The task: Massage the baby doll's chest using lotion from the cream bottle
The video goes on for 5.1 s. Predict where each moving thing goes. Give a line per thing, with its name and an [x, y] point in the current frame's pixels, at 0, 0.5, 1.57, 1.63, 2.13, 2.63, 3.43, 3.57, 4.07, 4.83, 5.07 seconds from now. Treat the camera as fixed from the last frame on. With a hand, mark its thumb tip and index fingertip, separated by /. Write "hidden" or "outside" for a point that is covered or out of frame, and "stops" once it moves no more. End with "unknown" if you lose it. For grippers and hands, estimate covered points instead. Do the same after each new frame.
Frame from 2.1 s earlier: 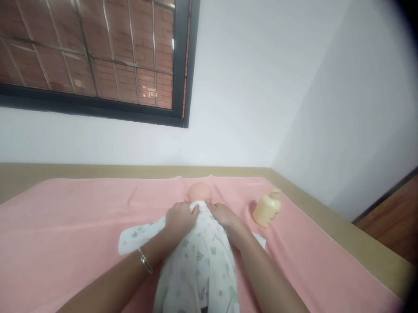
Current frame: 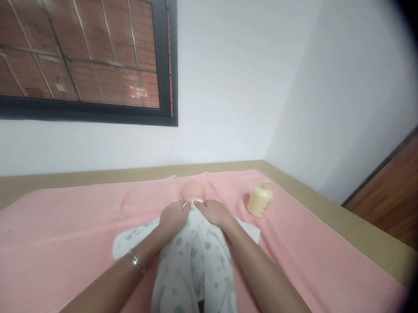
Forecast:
left hand: [188, 202]/[188, 209] [187, 202]/[184, 213] [191, 204]/[181, 213] [192, 204]/[180, 213] [182, 207]/[168, 212] [177, 199]/[172, 210] stops
right hand: [197, 200]/[202, 212] [198, 201]/[204, 215] [209, 193]/[206, 190] [212, 191]/[209, 188] [209, 199]/[205, 184] [184, 219]/[185, 194] [175, 229]/[175, 207] [175, 229]/[175, 209] [177, 230]/[175, 208] [175, 231]/[177, 207] [175, 229]/[180, 205]

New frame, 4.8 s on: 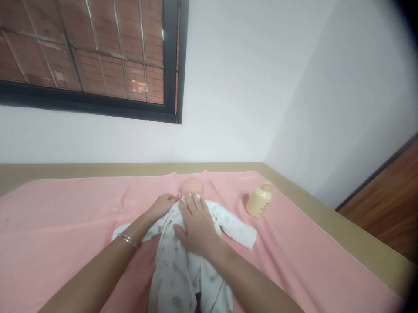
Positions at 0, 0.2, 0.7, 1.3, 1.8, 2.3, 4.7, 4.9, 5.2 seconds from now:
baby doll in white patterned onesie: [189, 240] [189, 240] [191, 237] [191, 238] [191, 238] [191, 239] [200, 233] stops
left hand: [179, 198]/[175, 207] [179, 198]/[174, 206] [180, 198]/[174, 205] [181, 198]/[175, 206] [181, 197]/[176, 206] [181, 198]/[175, 206] [186, 197]/[182, 203] [194, 181]/[190, 189] [259, 180]/[265, 194]
right hand: [177, 226]/[180, 203] [177, 224]/[183, 201] [180, 223]/[184, 199] [182, 223]/[187, 201] [180, 222]/[187, 200] [181, 221]/[188, 197] [188, 218]/[186, 208] [227, 183]/[222, 170] [293, 168]/[295, 157]

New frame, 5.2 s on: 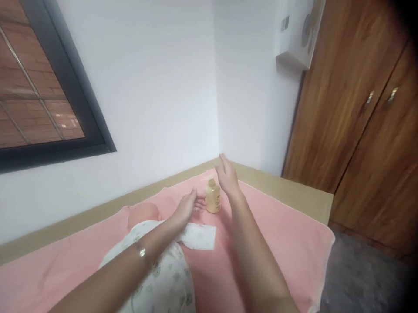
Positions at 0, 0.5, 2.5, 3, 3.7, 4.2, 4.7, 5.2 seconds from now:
left hand: [195, 187]/[205, 197] [190, 182]/[205, 185] unknown
right hand: [218, 165]/[219, 154] [205, 177]/[203, 177] outside/[59, 265] outside/[54, 271] outside/[21, 304] outside outside unknown

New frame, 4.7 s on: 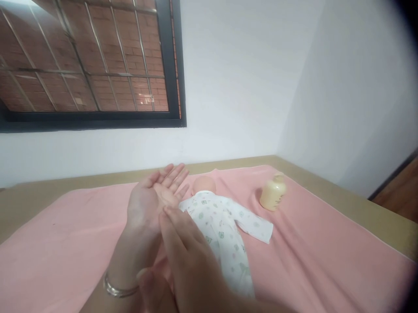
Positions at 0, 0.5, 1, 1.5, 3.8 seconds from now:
left hand: [162, 173]/[169, 163] [166, 172]/[172, 162] [197, 191]/[194, 170] unknown
right hand: [142, 274]/[158, 213] [153, 270]/[175, 207] [205, 209]/[200, 178] [258, 199]/[234, 178] [267, 193]/[248, 171]

